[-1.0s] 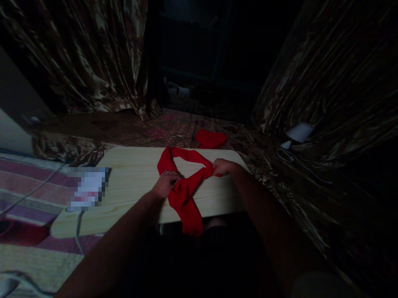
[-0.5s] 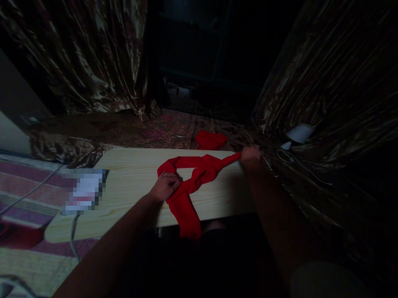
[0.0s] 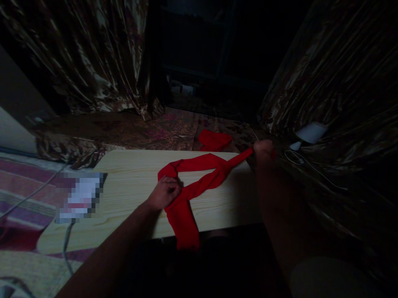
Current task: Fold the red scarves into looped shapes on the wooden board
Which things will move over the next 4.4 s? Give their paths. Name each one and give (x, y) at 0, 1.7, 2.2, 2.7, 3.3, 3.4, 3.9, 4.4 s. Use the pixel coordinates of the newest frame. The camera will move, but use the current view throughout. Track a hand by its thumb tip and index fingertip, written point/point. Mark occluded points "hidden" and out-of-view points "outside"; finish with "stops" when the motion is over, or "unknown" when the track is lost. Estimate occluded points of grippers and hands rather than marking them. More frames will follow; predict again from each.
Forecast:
long red scarf: (189, 191) (191, 194) (191, 192) (192, 191) (185, 192) (184, 190) (185, 185) (183, 183)
left hand: (181, 188)/(180, 193) (181, 189)/(185, 183) (182, 188)/(185, 183) (182, 188)/(185, 183) (186, 175)/(187, 171) (184, 170)/(184, 165) (183, 162)/(182, 157) (177, 154)/(179, 154)
right hand: (257, 142)/(261, 144) (218, 159)/(212, 157) (226, 168)/(228, 167) unknown

